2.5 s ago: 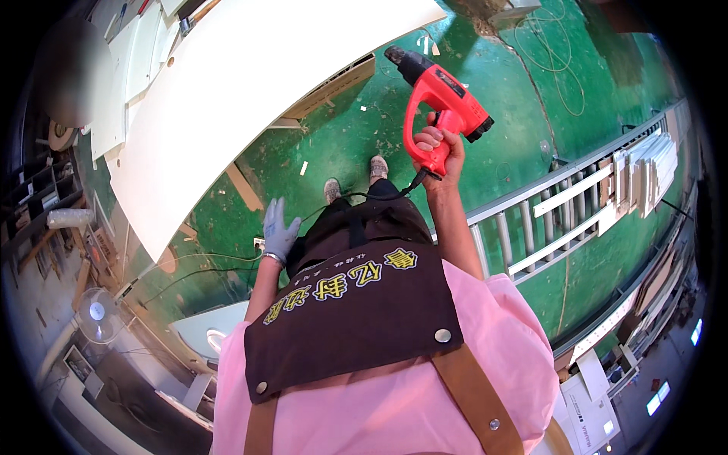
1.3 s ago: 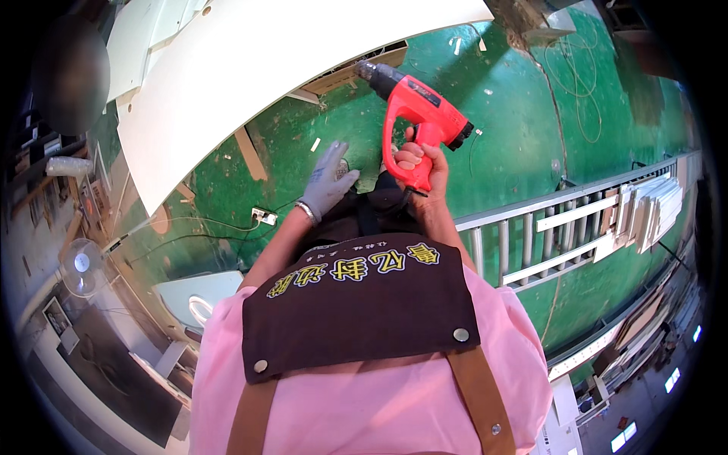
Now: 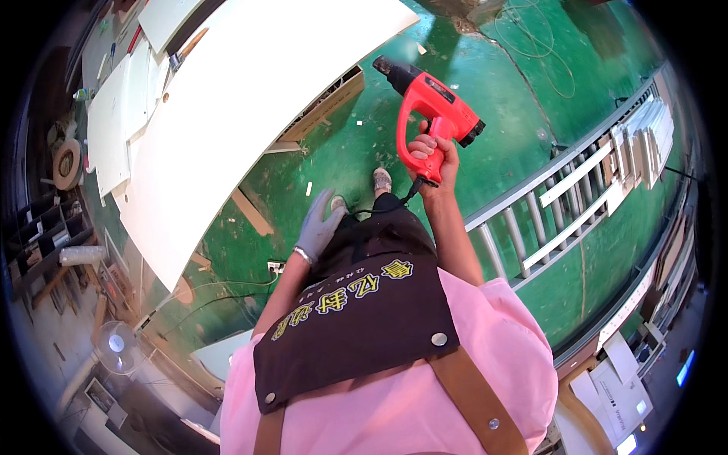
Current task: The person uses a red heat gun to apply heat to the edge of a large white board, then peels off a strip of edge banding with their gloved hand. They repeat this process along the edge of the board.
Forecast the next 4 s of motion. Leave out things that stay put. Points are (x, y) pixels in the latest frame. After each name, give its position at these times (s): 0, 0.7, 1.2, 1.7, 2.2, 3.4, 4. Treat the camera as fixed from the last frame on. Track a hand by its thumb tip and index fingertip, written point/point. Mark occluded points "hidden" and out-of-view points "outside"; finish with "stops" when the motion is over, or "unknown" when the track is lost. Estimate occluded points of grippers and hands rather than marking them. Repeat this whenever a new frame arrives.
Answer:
red heat gun: (435, 106) (387, 147) (158, 168) (144, 155) (145, 161) hidden hidden
long white edge banding strip: hidden hidden hidden hidden hidden (385, 53) (408, 62)
left hand: (341, 210)/(331, 190) (369, 158)/(370, 148) (161, 188)/(157, 186) (146, 160)/(149, 158) (143, 158)/(145, 155) (427, 23)/(435, 21) (428, 25)/(432, 24)
right hand: (440, 139)/(425, 123) (393, 205)/(388, 163) (397, 181)/(397, 166) (426, 181)/(425, 168) (436, 165)/(438, 159) (387, 61)/(383, 78) (434, 55)/(443, 57)

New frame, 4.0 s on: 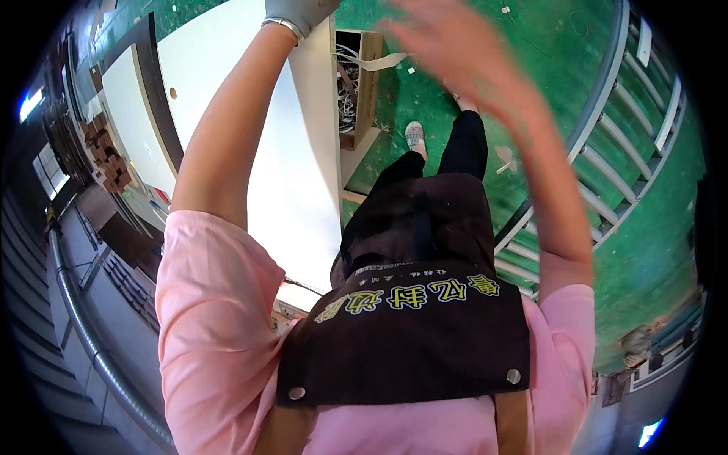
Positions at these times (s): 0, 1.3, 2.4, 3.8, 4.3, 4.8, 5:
long white edge banding strip: (380, 63) (399, 108) (393, 117) (354, 95) (427, 269) (520, 188) (402, 81)
left hand: outside (363, 18)/outside (360, 54)/(327, 4) (336, 48)/(294, 6) (313, 32)/(269, 2) (362, 147)/(347, 118) (335, 235)/(299, 228)
right hand: (399, 25)/(414, 1) (398, 129)/(395, 90) (393, 172)/(403, 164) (418, 177)/(397, 189) (499, 331)/(489, 333) (534, 256)/(539, 244) (498, 228)/(505, 207)

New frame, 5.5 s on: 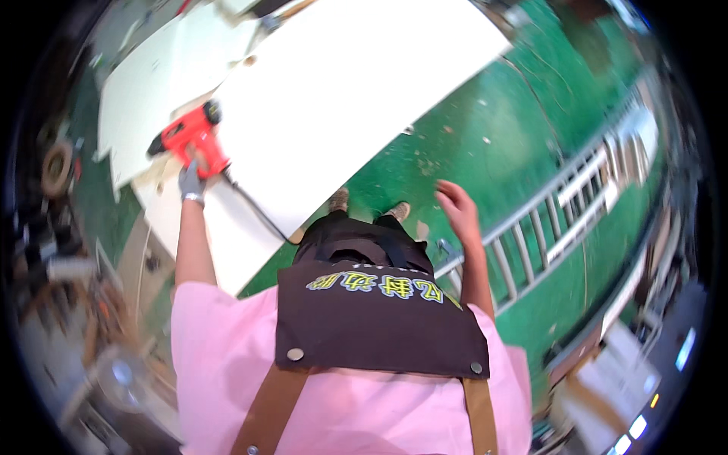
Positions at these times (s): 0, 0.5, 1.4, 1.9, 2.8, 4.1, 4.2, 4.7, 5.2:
red heat gun: (191, 136) (246, 102) (482, 172) (484, 169) (495, 154) (487, 159) stops
left hand: (195, 159)/(194, 155) (235, 138)/(236, 134) (469, 190)/(454, 185) (477, 184)/(463, 180) (311, 179)/(316, 172) (303, 182)/(316, 178) stops
right hand: (439, 196)/(441, 183) (331, 178)/(341, 158) (467, 190)/(458, 192) (470, 188)/(462, 189) (480, 174)/(480, 176) (467, 172)/(465, 173) stops

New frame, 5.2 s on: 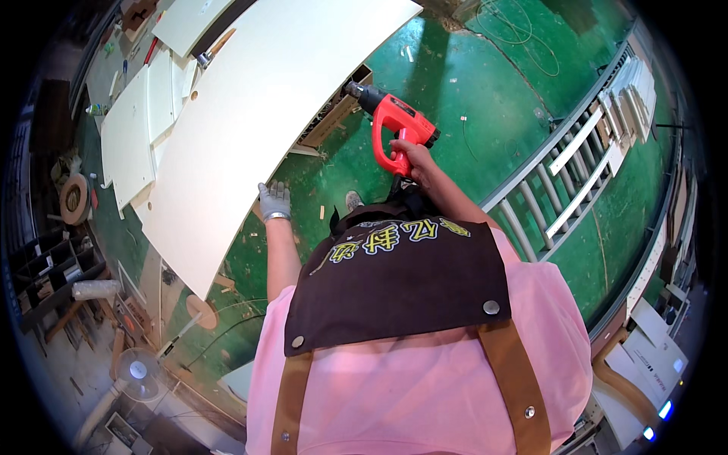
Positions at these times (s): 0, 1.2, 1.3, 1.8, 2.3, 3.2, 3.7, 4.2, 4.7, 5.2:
red heat gun: (398, 119) (393, 125) (387, 131) (398, 124) (395, 124) (457, 118) (422, 129) (396, 119) stops
left hand: (257, 184)/(270, 181) (257, 183)/(271, 181) (257, 183)/(271, 180) (260, 190)/(272, 184) (274, 161)/(288, 160) (339, 85)/(342, 88) (327, 126)/(326, 125) (294, 170)/(292, 172) (297, 166)/(296, 169) (307, 150)/(307, 152)
right hand: (393, 141)/(395, 142) (387, 149)/(390, 149) (383, 152)/(386, 154) (391, 145)/(393, 147) (390, 147)/(392, 148) (456, 144)/(452, 146) (423, 156)/(427, 158) (397, 146)/(401, 147) stops

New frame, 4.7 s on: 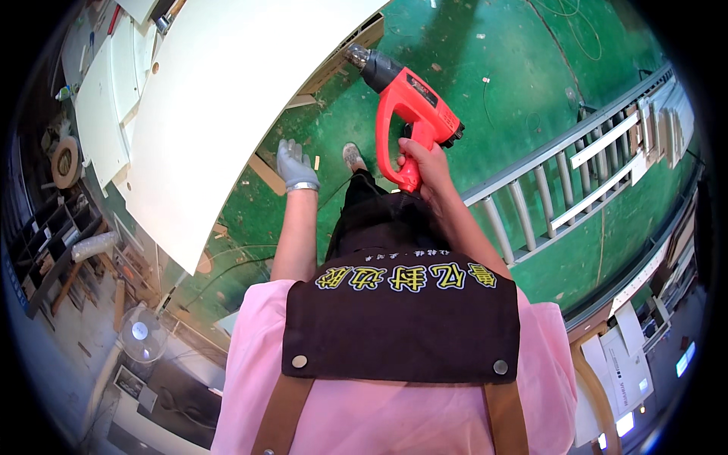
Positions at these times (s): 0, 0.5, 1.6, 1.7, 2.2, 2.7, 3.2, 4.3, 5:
red heat gun: (414, 105) (411, 107) (461, 113) (460, 114) (449, 109) (414, 105) (414, 105) (397, 114) (420, 109)
left hand: (282, 143)/(284, 140) (293, 126)/(296, 123) (338, 51)/(342, 53) (335, 48)/(341, 49) (322, 64)/(337, 68) (282, 139)/(298, 144) (280, 144)/(295, 148) (281, 156)/(295, 158) (313, 109)/(320, 109)
right hand: (403, 141)/(409, 141) (405, 142)/(413, 140) (453, 144)/(453, 146) (453, 144)/(454, 146) (440, 144)/(441, 144) (406, 141)/(411, 141) (402, 142)/(409, 140) (389, 151)/(393, 152) (411, 141)/(414, 143)

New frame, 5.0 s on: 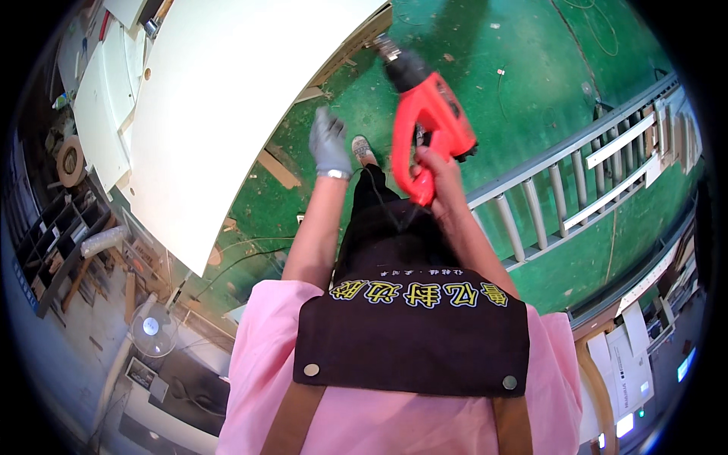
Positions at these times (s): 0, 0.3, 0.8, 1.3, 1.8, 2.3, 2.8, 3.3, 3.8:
red heat gun: (432, 114) (476, 109) (479, 116) (483, 119) (477, 128) (468, 129) (457, 143) (403, 147) (393, 132)
short white edge banding strip: hidden hidden hidden (341, 47) (327, 78) (351, 51) (337, 70) stops
left hand: (316, 111)/(325, 109) (329, 40)/(344, 44) (333, 42)/(345, 44) (333, 46)/(347, 46) (334, 93)/(333, 105) (335, 46)/(346, 47) (350, 80)/(348, 97) (329, 140)/(328, 127) (225, 254)/(233, 240)
right hand: (422, 149)/(426, 150) (463, 145)/(465, 145) (468, 150)/(467, 149) (472, 154)/(472, 154) (465, 161)/(466, 160) (455, 169)/(459, 168) (441, 177)/(443, 176) (390, 187)/(399, 183) (389, 168)/(395, 166)

